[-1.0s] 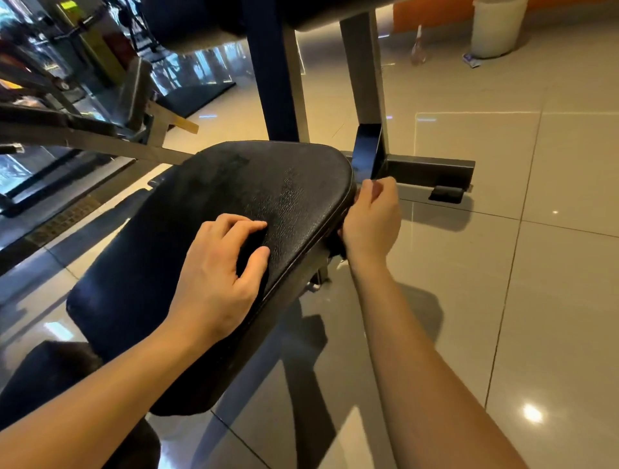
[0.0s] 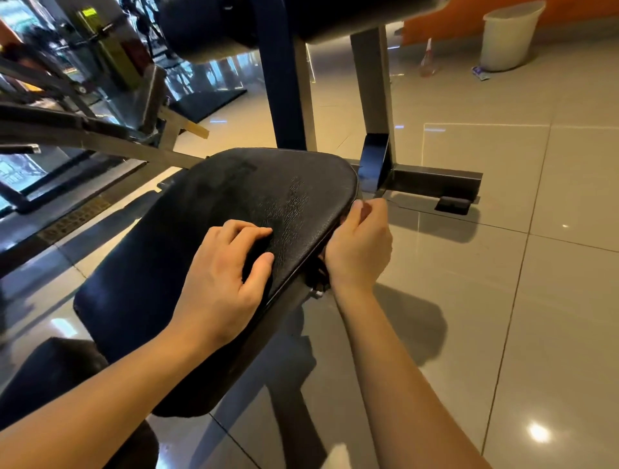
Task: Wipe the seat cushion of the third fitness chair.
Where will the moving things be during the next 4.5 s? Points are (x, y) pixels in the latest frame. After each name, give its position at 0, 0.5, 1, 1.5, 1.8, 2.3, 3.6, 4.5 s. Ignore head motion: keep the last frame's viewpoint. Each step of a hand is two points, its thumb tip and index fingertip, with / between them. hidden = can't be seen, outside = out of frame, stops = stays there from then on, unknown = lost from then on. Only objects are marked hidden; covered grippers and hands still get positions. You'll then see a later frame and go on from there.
dark red cleaning cloth: (363, 210) (374, 186) (372, 199) (353, 227) (353, 224) (355, 226) (216, 423) (284, 325)
left hand: (269, 250)/(271, 229) (269, 251)/(271, 230) (269, 251)/(272, 231) (267, 250)/(269, 229) (269, 248)/(270, 229) (271, 247)/(271, 229) (198, 336)/(188, 326) (202, 335)/(188, 328)
right hand: (361, 203)/(353, 214) (375, 182)/(368, 192) (371, 192)/(366, 202) (353, 215)/(348, 223) (346, 216)/(344, 225) (368, 198)/(365, 206) (238, 379)/(231, 396) (304, 297)/(291, 294)

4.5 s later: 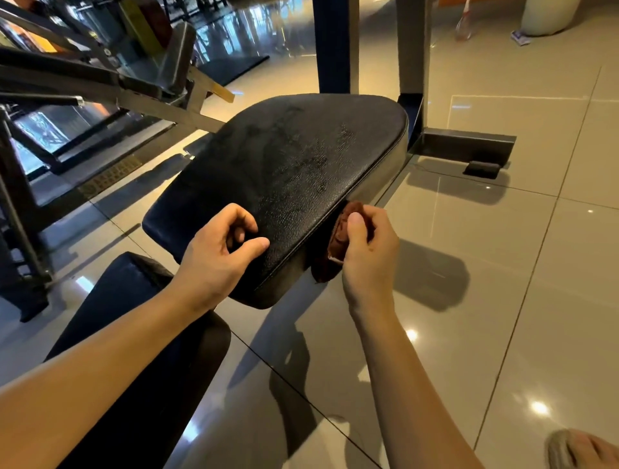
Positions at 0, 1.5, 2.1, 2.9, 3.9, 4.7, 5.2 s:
dark red cleaning cloth: (338, 240) outside hidden hidden hidden hidden outside
left hand: (271, 239)/(258, 233) outside unknown
right hand: (357, 215)/(345, 213) outside unknown

